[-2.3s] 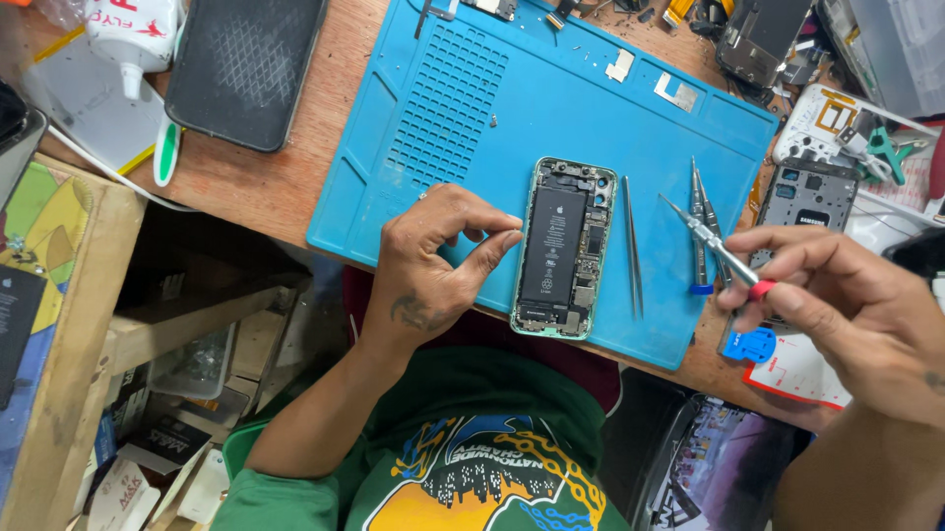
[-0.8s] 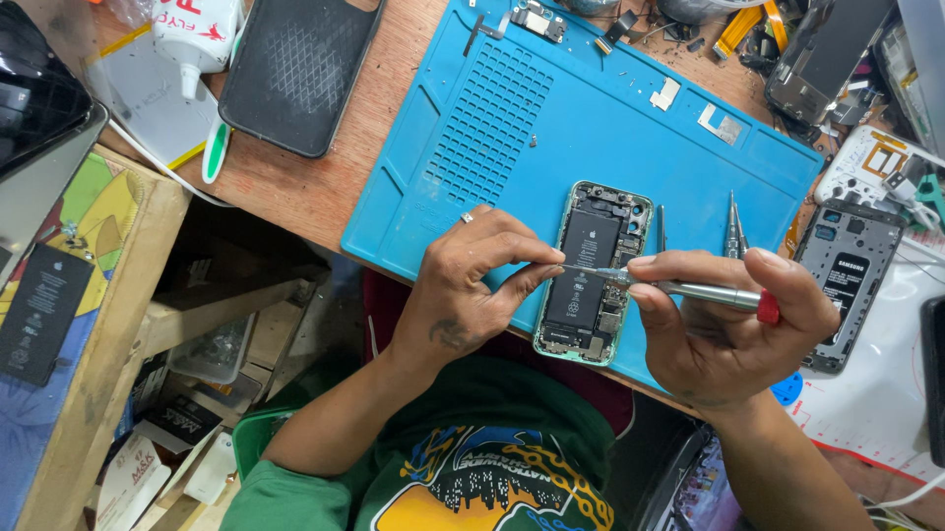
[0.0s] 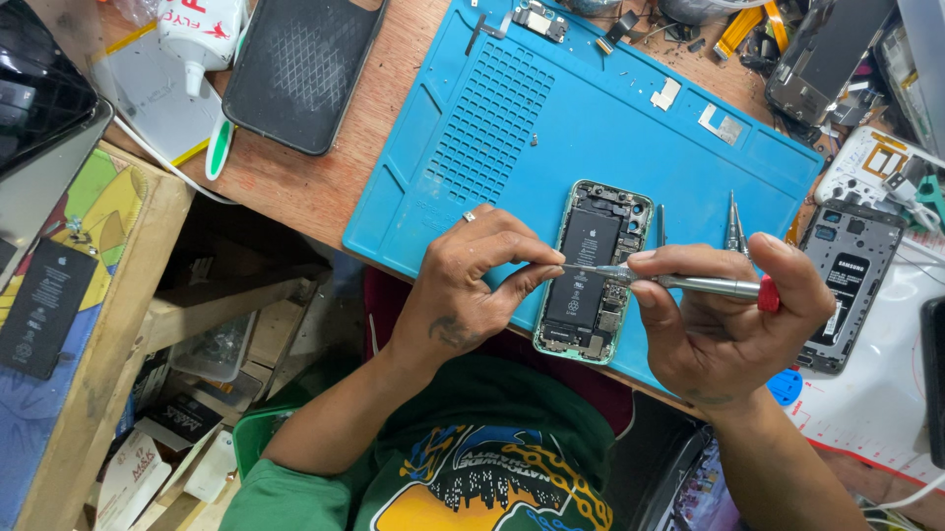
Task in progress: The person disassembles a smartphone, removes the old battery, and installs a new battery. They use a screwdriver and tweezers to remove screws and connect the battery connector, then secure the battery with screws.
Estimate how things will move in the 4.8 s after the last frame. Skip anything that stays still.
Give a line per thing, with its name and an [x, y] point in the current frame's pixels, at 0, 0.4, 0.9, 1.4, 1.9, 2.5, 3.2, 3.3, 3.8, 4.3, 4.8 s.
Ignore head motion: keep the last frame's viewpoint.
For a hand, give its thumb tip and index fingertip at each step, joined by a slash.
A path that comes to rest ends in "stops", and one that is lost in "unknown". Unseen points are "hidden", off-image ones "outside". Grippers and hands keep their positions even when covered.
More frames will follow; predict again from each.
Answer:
silver screwdriver with red cap: [682, 283] [680, 282] [685, 283] [703, 358] [666, 372] [659, 365] [642, 366] [639, 366] [626, 367] [680, 365] [678, 349]
tiny screw: [565, 265] [567, 265] [564, 268] [601, 328] hidden hidden hidden hidden hidden hidden hidden
left hand: [556, 276]/[554, 260] [556, 276]/[554, 260] [561, 288]/[559, 249] [556, 278]/[558, 263] [559, 322]/[564, 312] [533, 361]/[550, 349] [529, 351]/[550, 345] [530, 349]/[550, 346] [530, 349]/[550, 346] [529, 348]/[549, 345] [531, 355]/[556, 347]
right hand: [644, 290]/[758, 246] [639, 282]/[758, 238] [653, 282]/[777, 243] [675, 349]/[787, 327] [637, 365]/[704, 336] [631, 363]/[695, 330] [608, 377]/[619, 357] [603, 379]/[612, 354] [598, 367]/[633, 332] [663, 370]/[741, 331] [669, 353]/[743, 328]

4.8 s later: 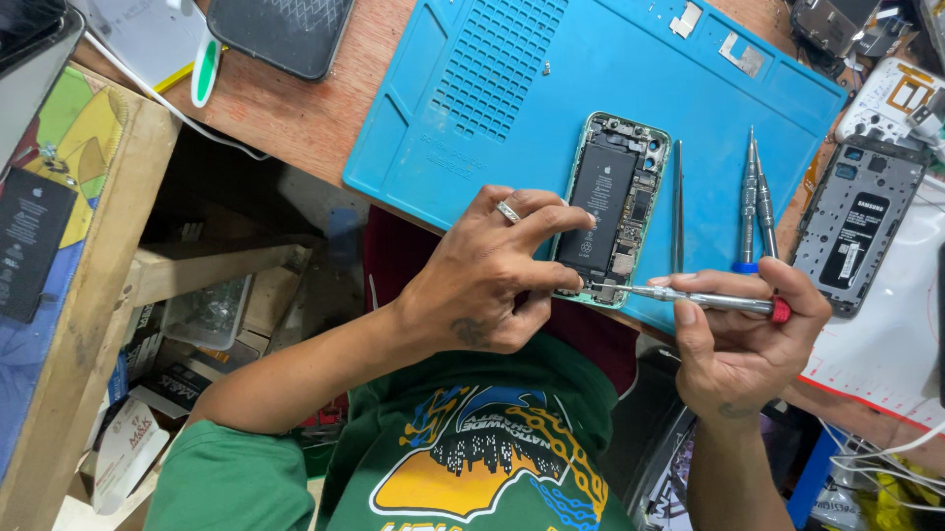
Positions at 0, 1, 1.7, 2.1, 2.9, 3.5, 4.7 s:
silver screwdriver with red cap: [694, 298] [689, 288] [691, 295] [692, 296] [647, 306] [653, 309] [656, 314]
right hand: [685, 303]/[766, 273] [680, 291]/[750, 260] [679, 297]/[754, 269] [682, 298]/[757, 270] [621, 315]/[644, 249] [607, 315]/[627, 257] [611, 307]/[633, 261]

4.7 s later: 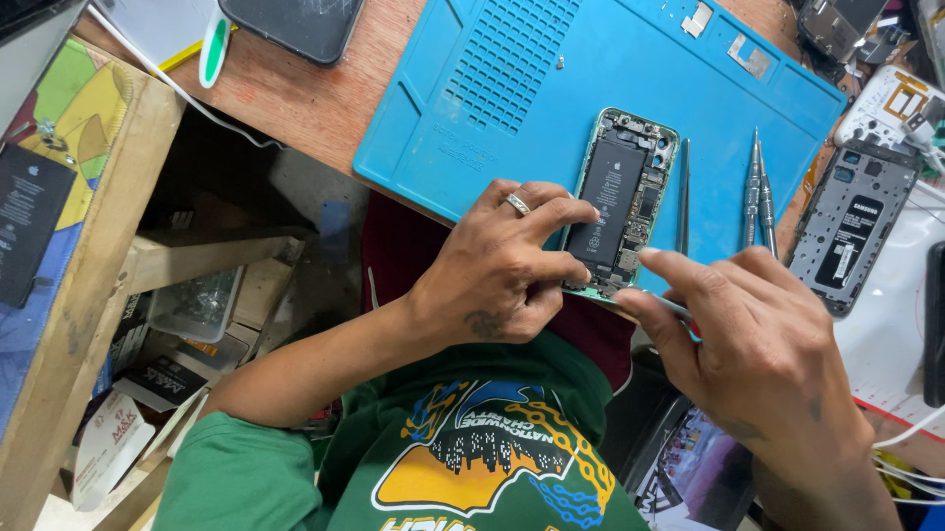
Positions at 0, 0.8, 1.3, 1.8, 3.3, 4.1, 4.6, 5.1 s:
silver screwdriver with red cap: [670, 305] [662, 297] [692, 174] [529, 19] [693, 179] [699, 208] stops
tiny screw: hidden hidden hidden hidden [579, 176] [584, 199] [581, 202] [583, 207]
left hand: [552, 292]/[573, 283] [552, 292]/[574, 281] [548, 292]/[575, 283] [531, 247]/[549, 253] [589, 209]/[587, 168] [580, 212]/[570, 193] [578, 213]/[572, 199] [576, 218]/[571, 204]
right hand: [624, 299]/[650, 253] [631, 311]/[666, 270] [642, 178]/[722, 163] [510, 22]/[547, 16] [693, 183]/[728, 164] [693, 204]/[746, 195] [681, 205]/[740, 189] [685, 212]/[746, 201]

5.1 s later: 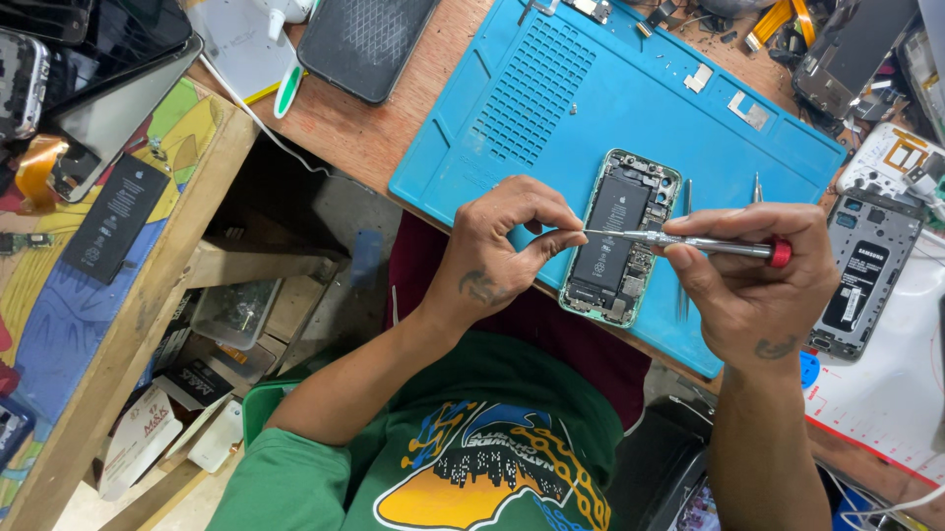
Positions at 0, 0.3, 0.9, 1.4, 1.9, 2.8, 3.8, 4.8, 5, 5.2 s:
silver screwdriver with red cap: [692, 243] [689, 245] [685, 247] [693, 268] [666, 295] [661, 295] [677, 290] [688, 291] stops
tiny screw: [586, 232] [586, 234] [585, 235] [585, 250] [588, 283] hidden [579, 272] stops
left hand: [580, 240]/[575, 227] [580, 242]/[575, 229] [583, 245]/[570, 231] [568, 238]/[573, 218] [569, 252]/[574, 243] [569, 252]/[575, 243] [572, 270]/[574, 257] [574, 284]/[569, 268] stops
right hand: [679, 240]/[733, 232] [669, 245]/[729, 232] [666, 245]/[724, 235] [678, 264]/[740, 244] [644, 298]/[695, 273] [634, 297]/[681, 271] [663, 294]/[721, 261] [675, 290]/[737, 267] [679, 288]/[741, 265] [673, 293]/[733, 267]

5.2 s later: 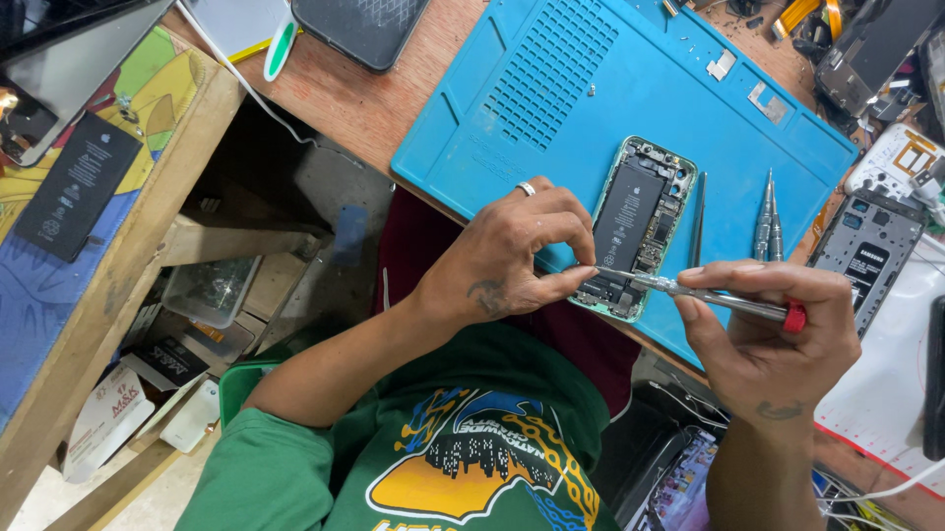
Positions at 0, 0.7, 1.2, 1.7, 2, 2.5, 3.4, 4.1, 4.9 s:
silver screwdriver with red cap: [704, 295] [702, 293] [707, 298] [682, 299] [677, 298] [676, 297] [637, 303] [637, 298] [637, 293]
left hand: [589, 275]/[579, 259] [593, 275]/[580, 260] [581, 259]/[584, 243] [583, 256]/[584, 242] [582, 256]/[584, 245] [582, 256]/[583, 245] [575, 257]/[577, 249] [576, 258]/[577, 250] [571, 312]/[587, 246]
right hand: [691, 295]/[757, 271] [688, 292]/[754, 269] [689, 290]/[762, 274] [662, 296]/[725, 284] [656, 294]/[718, 279] [652, 291]/[713, 279] [594, 304]/[618, 266] [617, 292]/[618, 258] [609, 294]/[625, 256]

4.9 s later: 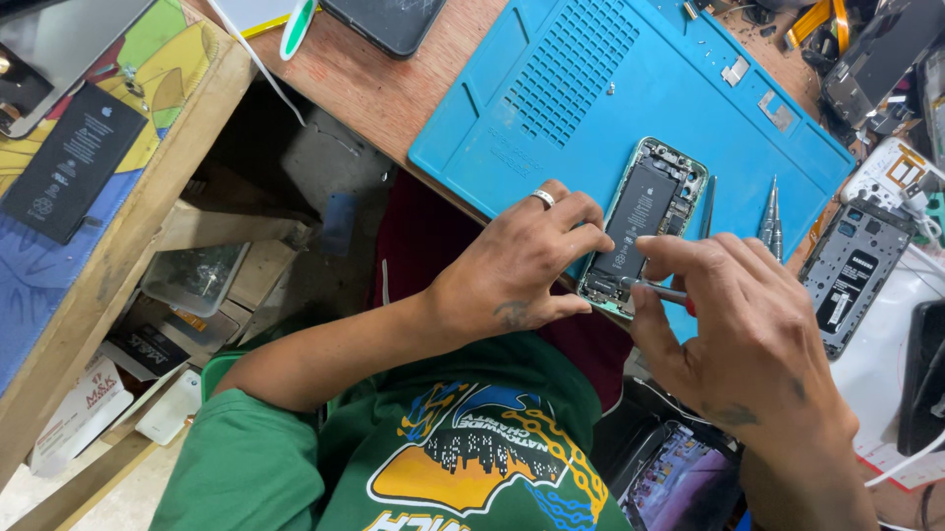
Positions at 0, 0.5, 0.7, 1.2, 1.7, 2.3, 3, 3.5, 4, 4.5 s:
silver screwdriver with red cap: [664, 294] [656, 300] [663, 303] [663, 68] outside [742, 130] [756, 214] [752, 218] [751, 229] [757, 244]
tiny screw: hidden hidden hidden hidden hidden [615, 112] [649, 197] [643, 201] [641, 209] [640, 217]
left hand: [585, 311]/[605, 246] [587, 313]/[605, 247] [589, 316]/[607, 250] [591, 316]/[606, 248] [597, 303]/[600, 242] [591, 214]/[588, 200] [645, 210]/[650, 192] [639, 211]/[641, 199] [633, 217]/[635, 208] [625, 221]/[634, 212]
right hand: [634, 294]/[655, 257] [620, 307]/[644, 282] [633, 303]/[665, 277] [636, 67]/[687, 59] outside [725, 126]/[785, 117] [750, 217]/[800, 208] [740, 215]/[794, 208] [725, 231]/[800, 212] [731, 246]/[809, 222]

